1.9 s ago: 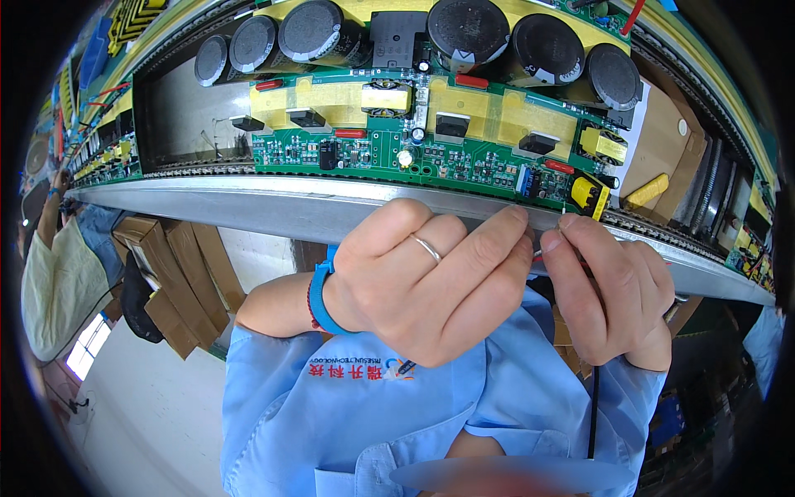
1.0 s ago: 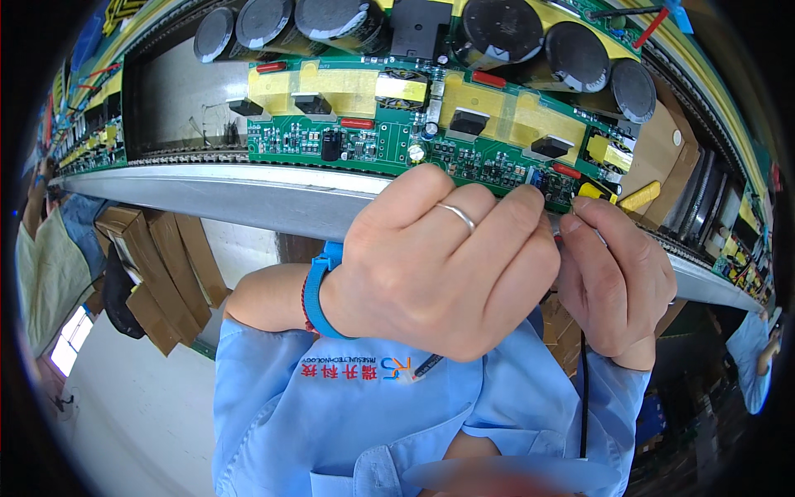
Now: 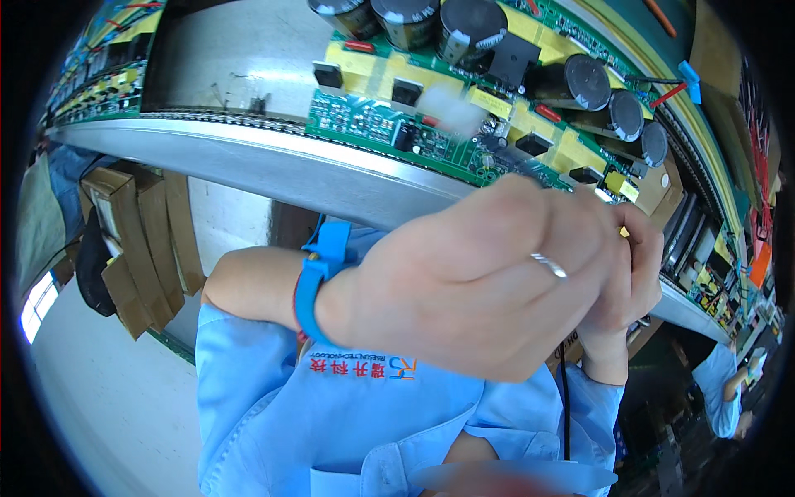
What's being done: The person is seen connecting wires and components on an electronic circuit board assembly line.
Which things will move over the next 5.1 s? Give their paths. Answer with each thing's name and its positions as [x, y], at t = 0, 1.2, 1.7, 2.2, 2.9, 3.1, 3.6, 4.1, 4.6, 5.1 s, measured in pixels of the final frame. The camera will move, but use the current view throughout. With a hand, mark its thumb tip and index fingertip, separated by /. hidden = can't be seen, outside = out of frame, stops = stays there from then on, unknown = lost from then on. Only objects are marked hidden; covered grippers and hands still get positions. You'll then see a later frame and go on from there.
green circuit board with large capacitors: [497, 97] [497, 97] [497, 97] [497, 97] [497, 97] [497, 97] [495, 99] [628, 163] [648, 190] [648, 190]
black sleeved cable with red lead: [515, 157] [552, 135] [554, 135] [558, 149] [673, 226] stops
black sleeved cable with red lead: hidden hidden hidden hidden hidden hidden hidden [731, 69] hidden [746, 264]
small yellow and black transformer: hidden hidden hidden hidden [459, 157] [479, 157] [451, 163] hidden hidden hidden
right hand: [589, 231]/[590, 209] [621, 238]/[632, 225] [642, 188]/[654, 185] [641, 184]/[652, 178] [676, 213]/[682, 183] [699, 205]/[717, 188] unknown

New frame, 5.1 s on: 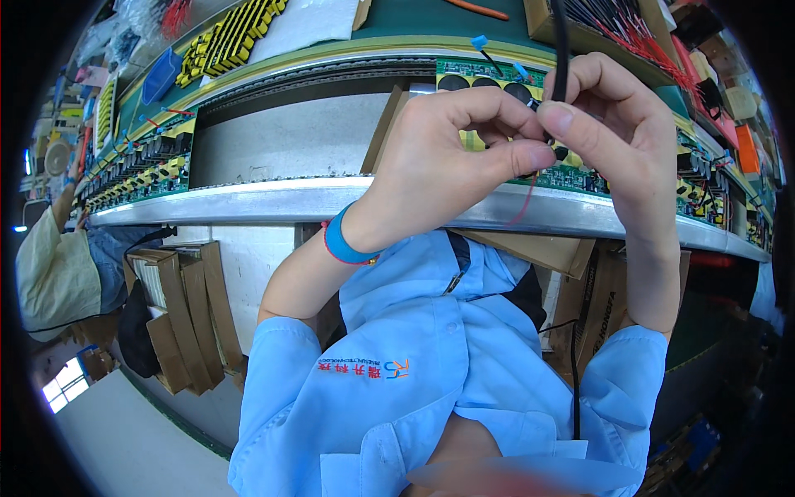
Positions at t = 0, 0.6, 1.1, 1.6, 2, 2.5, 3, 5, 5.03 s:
black sleeved cable with red lead: [560, 75] [454, 288] [502, 233] [508, 234] [526, 217] [533, 242] [531, 214] [594, 175] [593, 160]
left hand: [539, 162]/[531, 140] [475, 216]/[484, 199] [479, 216]/[486, 195] [481, 218]/[487, 193] [484, 216]/[495, 188] [469, 264]/[472, 242] [488, 234]/[498, 225] [528, 179]/[547, 161] [532, 169]/[543, 152]
right hand: [548, 120]/[545, 98] [595, 202]/[585, 162] [519, 205]/[513, 188] [520, 202]/[515, 188] [524, 194]/[517, 176] [535, 186]/[519, 172] [595, 189]/[590, 163] [578, 132]/[566, 109] [589, 128]/[578, 103]

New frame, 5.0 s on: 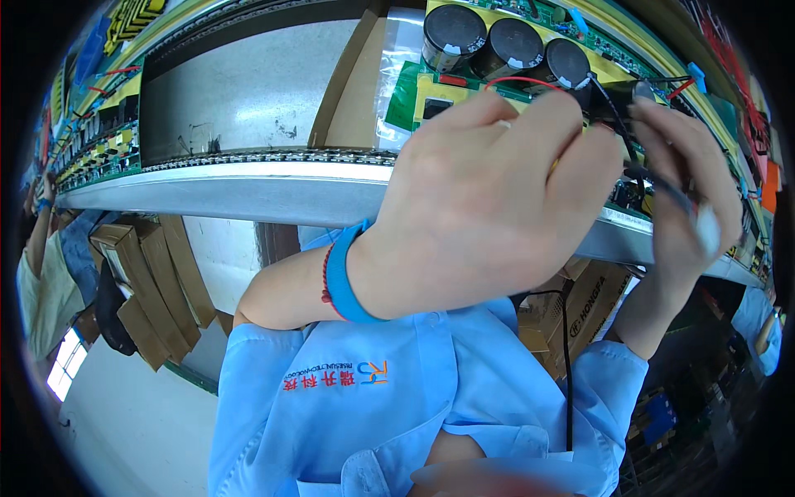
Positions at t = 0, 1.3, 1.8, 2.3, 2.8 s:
black sleeved cable with red lead: [636, 171] [612, 125] [612, 125] [612, 125] hidden
green circuit board with large capacitors: [104, 137] [119, 123] [171, 103] [324, 67] [342, 74]
left hand: [560, 183]/[586, 170] [96, 181]/[88, 178] [127, 171]/[122, 160] [220, 161]/[221, 137] outside
right hand: [648, 135]/[647, 101] [493, 206]/[430, 152] [556, 172]/[524, 125] [573, 162]/[555, 129] [620, 160]/[614, 135]

